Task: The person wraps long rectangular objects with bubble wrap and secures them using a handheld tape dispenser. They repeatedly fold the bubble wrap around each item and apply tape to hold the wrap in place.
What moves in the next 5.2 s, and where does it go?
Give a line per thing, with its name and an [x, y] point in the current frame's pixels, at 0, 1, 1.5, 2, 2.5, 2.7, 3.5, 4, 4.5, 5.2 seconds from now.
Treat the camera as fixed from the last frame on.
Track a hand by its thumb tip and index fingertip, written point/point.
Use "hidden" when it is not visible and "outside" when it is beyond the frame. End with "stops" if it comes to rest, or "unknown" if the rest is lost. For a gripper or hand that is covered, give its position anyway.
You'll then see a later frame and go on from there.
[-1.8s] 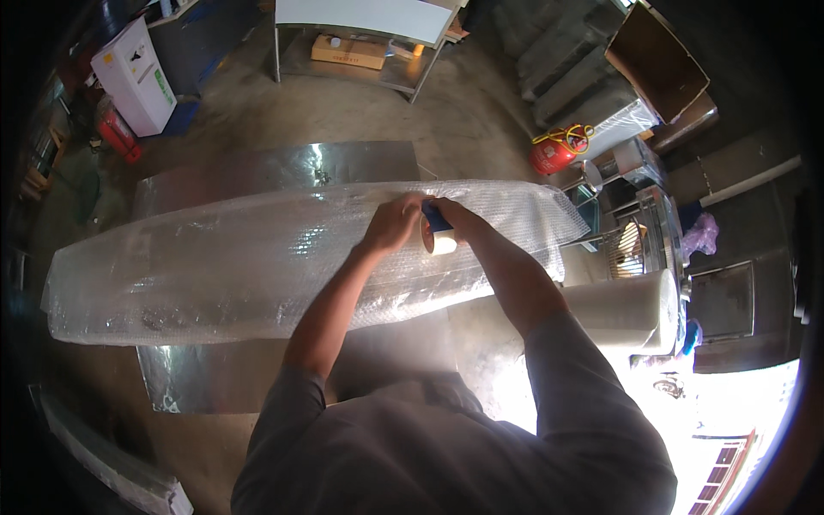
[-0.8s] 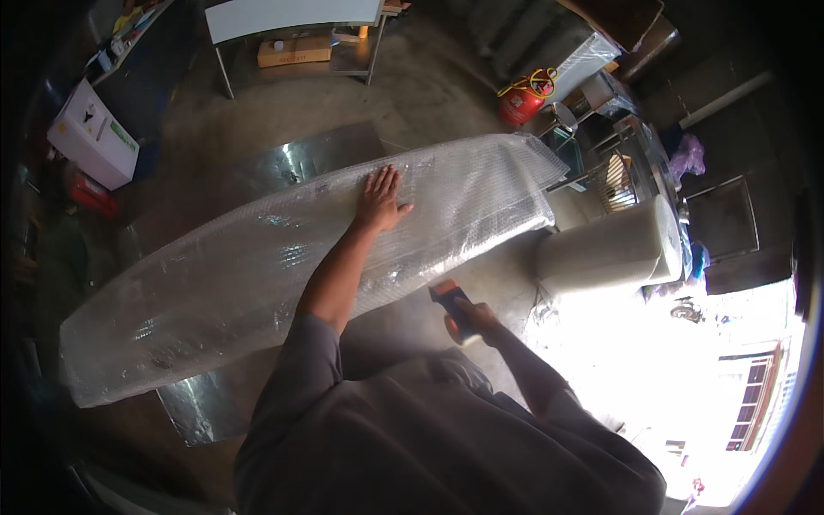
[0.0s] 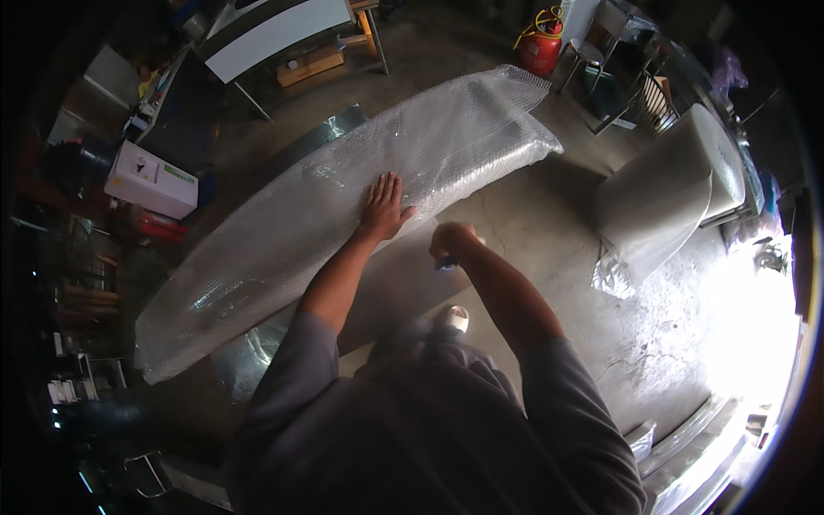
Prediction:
blue and orange tape dispenser: [451, 255] [300, 301] [274, 299] [301, 321] [313, 325] [313, 313] [300, 382] [224, 351] [204, 338] [239, 361]
left hand: [414, 208]/[396, 177] [290, 271]/[299, 277] [253, 218]/[248, 208] [280, 248]/[265, 223] [292, 293]/[274, 255] [293, 291]/[274, 254] [273, 347]/[279, 325] [216, 327]/[224, 330] [188, 264]/[186, 256] [220, 343]/[206, 310]
right hand: [426, 253]/[444, 251] [294, 312]/[316, 309] [268, 303]/[292, 313] [296, 323]/[314, 332] [305, 324]/[327, 329] [300, 315]/[318, 313] [294, 391]/[308, 393] [220, 364]/[236, 361] [198, 345]/[218, 351] [235, 372]/[249, 374]

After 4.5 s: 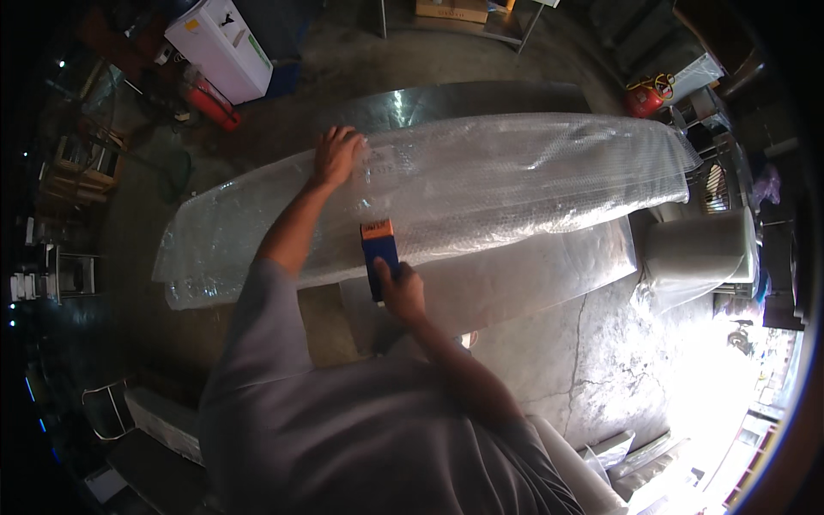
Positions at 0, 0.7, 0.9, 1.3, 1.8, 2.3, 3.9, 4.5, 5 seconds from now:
blue and orange tape dispenser: [380, 254] [389, 296] [396, 305] [407, 306] [532, 350] [592, 343] [701, 217] [655, 141] [657, 168]
left hand: [364, 140]/[360, 128] [397, 267]/[390, 214] [395, 266]/[390, 213] [382, 263]/[388, 213] [430, 276]/[424, 226] [591, 211]/[585, 176] [667, 184]/[659, 166] [665, 180]/[660, 162] [664, 185]/[656, 171]
right hand: [378, 263]/[391, 278] [387, 310]/[393, 316] [393, 306]/[392, 315] [413, 310]/[408, 315] [538, 349]/[523, 352] [599, 344]/[584, 346] [700, 219]/[697, 226] [664, 153]/[660, 145] [663, 166]/[660, 152]

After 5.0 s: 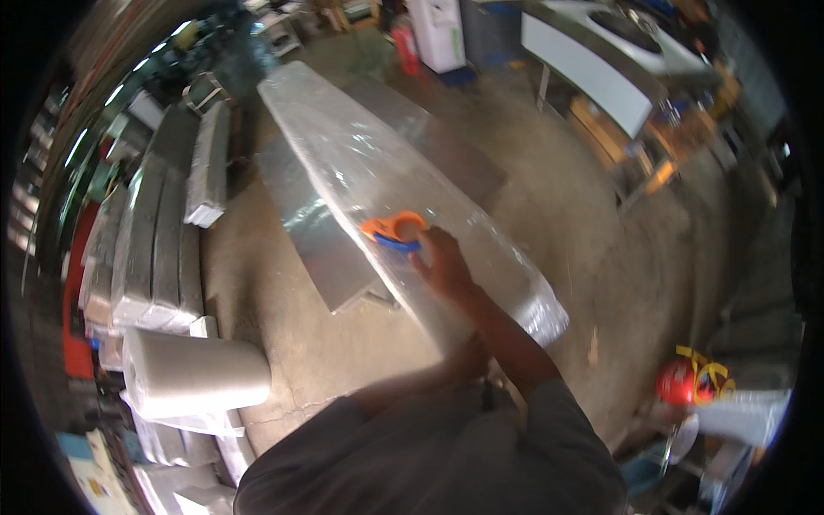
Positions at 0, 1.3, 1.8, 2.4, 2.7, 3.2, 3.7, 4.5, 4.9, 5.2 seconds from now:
bubble wrap around a long rectangular item: [386, 187] [459, 272] [451, 266] [436, 282] [436, 282] [441, 293] [435, 292] [438, 289] [435, 290] [427, 289]
left hand: [487, 365]/[497, 341] [490, 355]/[511, 347] [482, 357]/[510, 354] [525, 300]/[538, 311] [526, 308]/[520, 306] [515, 305]/[499, 306] [517, 308]/[500, 307] [503, 296]/[506, 309] [500, 311]/[504, 309] [514, 321]/[518, 315]
right hand: [420, 256]/[429, 236] [539, 324]/[565, 303] [502, 327]/[505, 319] [480, 330]/[496, 314] [477, 331]/[496, 316] [511, 336]/[527, 342] [513, 324]/[506, 324] [518, 326]/[516, 323] [517, 322]/[529, 314] [478, 312]/[503, 303]

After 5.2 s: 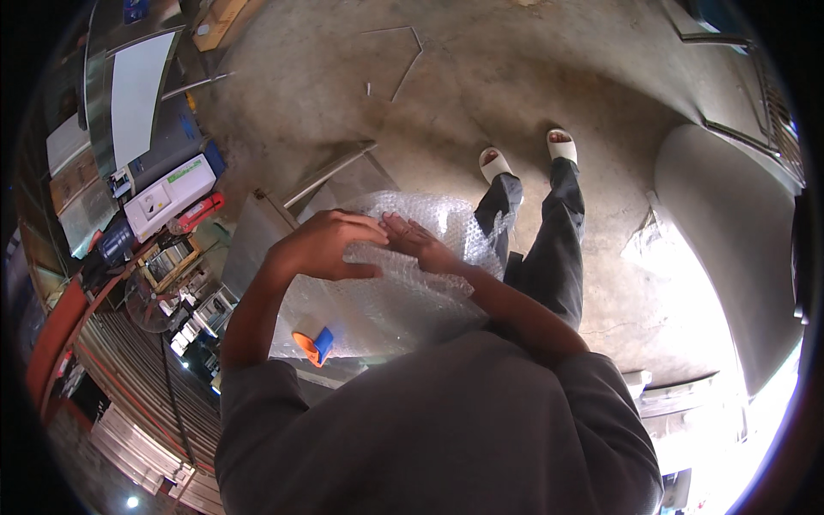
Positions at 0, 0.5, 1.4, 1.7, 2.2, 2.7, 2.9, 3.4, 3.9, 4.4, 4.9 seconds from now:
bubble wrap around a long rectangular item: [380, 290] [384, 281] [388, 278] [378, 286] [368, 297] [393, 303] [387, 314] [395, 313] [391, 306] [387, 291] [401, 280]
left hand: [377, 273]/[381, 242] [395, 231]/[377, 224] [379, 233]/[363, 194] [378, 228]/[372, 186] [365, 247]/[411, 212] [389, 250]/[396, 237] [388, 241]/[393, 231] [387, 232]/[385, 222] [385, 230]/[386, 218] [388, 228]/[390, 212] [445, 322]/[470, 307]
right hand: [395, 258]/[381, 228] [415, 276]/[396, 249] [418, 210]/[425, 192] [407, 230]/[407, 218] [389, 252]/[391, 241] [483, 279]/[482, 258] [421, 327]/[417, 288] [478, 304]/[507, 269] [454, 325]/[463, 300] [489, 277]/[480, 270] [486, 226]/[486, 214]

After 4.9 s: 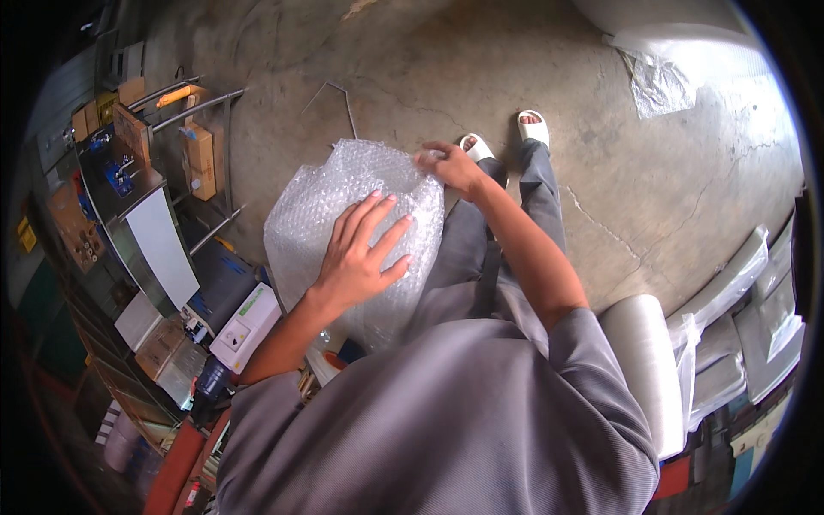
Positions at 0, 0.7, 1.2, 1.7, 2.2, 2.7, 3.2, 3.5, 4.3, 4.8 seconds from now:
left hand: [403, 255]/[406, 219] [286, 217]/[298, 209] [284, 212]/[290, 223] [292, 204]/[302, 211] [300, 204]/[309, 194] [387, 253]/[393, 202] [261, 199]/[278, 162] [292, 216]/[302, 217] [313, 211]/[317, 195] [317, 212]/[298, 205]
right hand: [421, 157]/[426, 153] [403, 290]/[415, 244] [408, 254]/[403, 252] [392, 238]/[394, 240] [397, 229]/[391, 220] [423, 224]/[397, 229] [406, 238]/[397, 216] [391, 252]/[384, 241] [390, 231]/[395, 220] [395, 224]/[392, 189]

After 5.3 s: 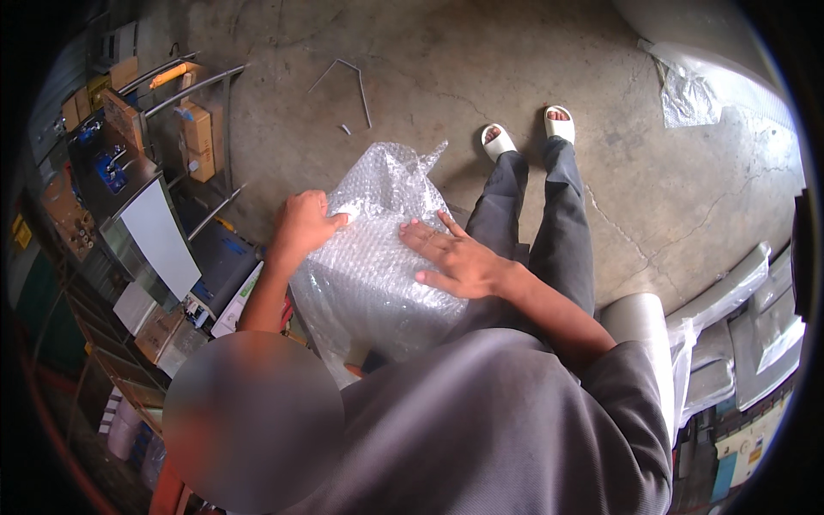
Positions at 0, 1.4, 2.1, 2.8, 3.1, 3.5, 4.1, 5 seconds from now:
blue and orange tape dispenser: [364, 364] [364, 364] [364, 364] [364, 364] [370, 375] [346, 367] [440, 147] [423, 191]
bubble wrap around a long rectangular item: [376, 257] [377, 301] [366, 290] [331, 343] [366, 350] [371, 340] [331, 325] [333, 327]
left hand: [342, 220]/[318, 217] [393, 288]/[371, 256] [387, 305]/[361, 240] [392, 244]/[371, 229] [385, 227]/[378, 221] [392, 219]/[382, 210] [386, 256]/[377, 247] [404, 269]/[390, 251]
right hand: [419, 276]/[407, 233] [426, 253]/[390, 230] [418, 283]/[407, 241] [329, 320]/[306, 293] [390, 381]/[377, 376] [355, 376]/[337, 358] [420, 123]/[434, 134] [402, 158]/[423, 189]

